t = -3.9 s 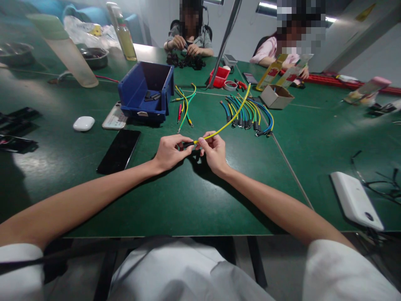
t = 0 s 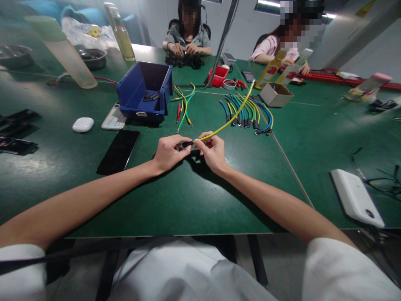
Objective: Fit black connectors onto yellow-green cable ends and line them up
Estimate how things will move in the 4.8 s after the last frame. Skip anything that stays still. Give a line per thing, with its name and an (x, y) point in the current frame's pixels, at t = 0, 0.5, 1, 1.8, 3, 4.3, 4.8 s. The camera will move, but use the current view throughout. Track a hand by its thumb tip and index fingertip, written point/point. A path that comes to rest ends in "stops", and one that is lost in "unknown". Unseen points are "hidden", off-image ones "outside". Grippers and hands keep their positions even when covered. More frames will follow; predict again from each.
yellow-green cable with black connector: (229, 121) (229, 123) (230, 122) (228, 122) (232, 111) (225, 111) (209, 116)
left hand: (191, 147)/(192, 143) (191, 147)/(192, 143) (191, 147)/(191, 143) (192, 147)/(192, 144) (196, 145)/(198, 143) (196, 149)/(200, 150) (197, 150)/(198, 148)

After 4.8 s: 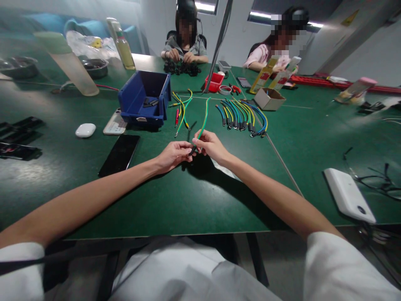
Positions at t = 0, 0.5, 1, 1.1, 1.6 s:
yellow-green cable with black connector: (206, 120) (202, 115) (201, 108) (201, 109) (223, 106)
right hand: (191, 140)/(195, 141) (191, 142)/(194, 132) (190, 144)/(193, 128) (191, 143)/(195, 127) (206, 135)/(214, 122)

